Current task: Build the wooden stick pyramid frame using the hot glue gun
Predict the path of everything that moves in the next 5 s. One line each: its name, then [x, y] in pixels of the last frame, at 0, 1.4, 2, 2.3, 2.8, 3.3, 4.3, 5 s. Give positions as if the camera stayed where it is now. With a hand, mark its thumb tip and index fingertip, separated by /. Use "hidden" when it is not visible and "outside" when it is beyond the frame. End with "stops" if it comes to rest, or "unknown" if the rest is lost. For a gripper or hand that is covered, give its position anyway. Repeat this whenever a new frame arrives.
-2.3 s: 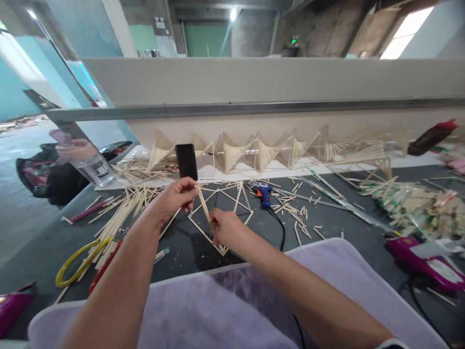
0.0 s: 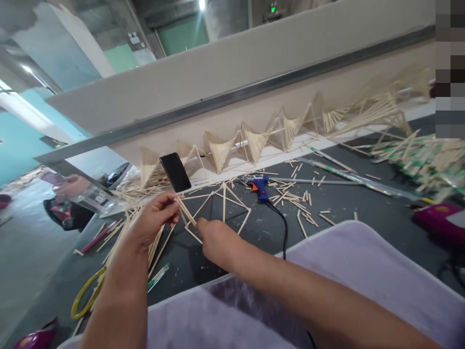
wooden stick: [195, 223] [184, 240] [193, 226] [194, 225] [197, 227] [199, 227] [195, 228] [191, 220]
left hand: [182, 205]/[183, 200] [159, 242]/[165, 227] [178, 205]/[182, 201] [181, 204]/[182, 201] [179, 205]/[181, 202] [184, 203]/[186, 197] [175, 193]/[177, 192] [188, 230]/[194, 233]
right hand: [209, 241]/[200, 235] [209, 257]/[195, 257] [206, 239]/[200, 237] [207, 236]/[203, 236] [206, 234]/[205, 234] [215, 247]/[207, 235] [207, 247]/[205, 244] [191, 225]/[203, 234]

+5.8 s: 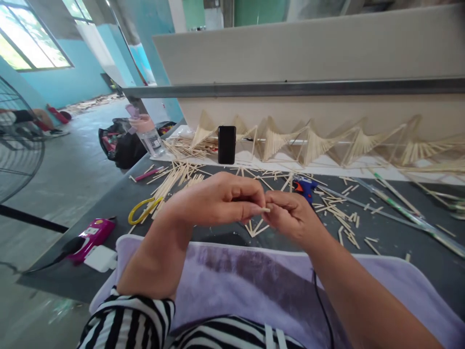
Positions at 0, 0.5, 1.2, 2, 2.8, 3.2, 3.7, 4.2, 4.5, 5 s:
wooden stick: [264, 209] [98, 126] [72, 114] hidden [278, 179] [276, 183] [278, 189] [271, 169] [271, 172] [273, 175]
scissors with red and yellow handles: [153, 206] [153, 206] [155, 208] [300, 219] [357, 185] [326, 172] [333, 185] [312, 183] [302, 186] [304, 186]
left hand: [259, 212]/[264, 219] [96, 131]/[93, 127] [83, 126]/[75, 119] unknown
right hand: [268, 208]/[271, 223] [230, 241]/[224, 244] [162, 218]/[167, 220] [350, 215]/[318, 217] [419, 207]/[380, 203] [365, 174]/[340, 173] [354, 200]/[299, 184] [313, 201]/[292, 174] [319, 206]/[288, 175] [319, 206]/[288, 174]

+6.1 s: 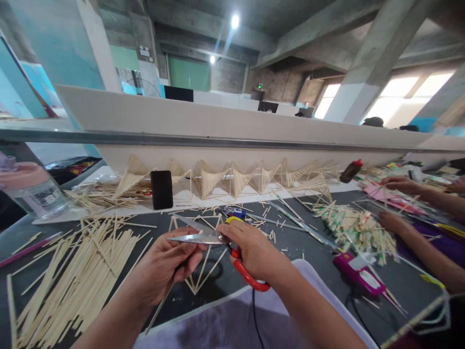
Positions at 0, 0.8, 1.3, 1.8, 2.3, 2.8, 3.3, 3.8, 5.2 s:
wooden stick: [173, 283] [169, 275] [192, 237] [191, 238] [189, 238] [188, 238] [188, 238] hidden hidden
scissors with red and yellow handles: [229, 246] [225, 258] [226, 258] [225, 260] [224, 257] [224, 259] [223, 259] hidden [221, 251]
left hand: [201, 239]/[203, 249] [197, 243]/[195, 262] [196, 241]/[198, 254] [191, 244]/[192, 259] [193, 241]/[194, 255] [192, 241]/[195, 252] [193, 242]/[195, 253] [190, 242]/[193, 252] [201, 250]/[191, 277]
right hand: [237, 251]/[218, 240] [226, 259]/[212, 245] [226, 257]/[215, 246] [227, 266]/[213, 256] [225, 259]/[212, 248] stops

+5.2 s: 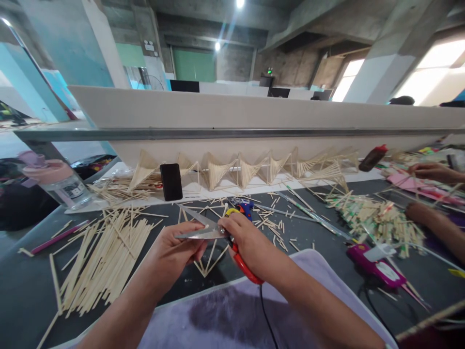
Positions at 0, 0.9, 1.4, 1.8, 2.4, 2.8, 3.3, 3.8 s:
scissors with red and yellow handles: [227, 238] [230, 243] [231, 249] [228, 241] [232, 252] [229, 239] [231, 249] [229, 252]
left hand: [206, 235]/[197, 259] [200, 241]/[202, 253] [200, 232]/[198, 253] [199, 239]/[204, 249] [200, 235]/[201, 251] [200, 238]/[198, 261] [200, 238]/[205, 246] [196, 239]/[203, 240]
right hand: [236, 242]/[218, 233] [234, 249]/[218, 234] [238, 257]/[219, 251] [240, 248]/[221, 237] [237, 261]/[224, 258] [241, 243]/[220, 234] [234, 244]/[218, 237] [234, 260]/[219, 253]

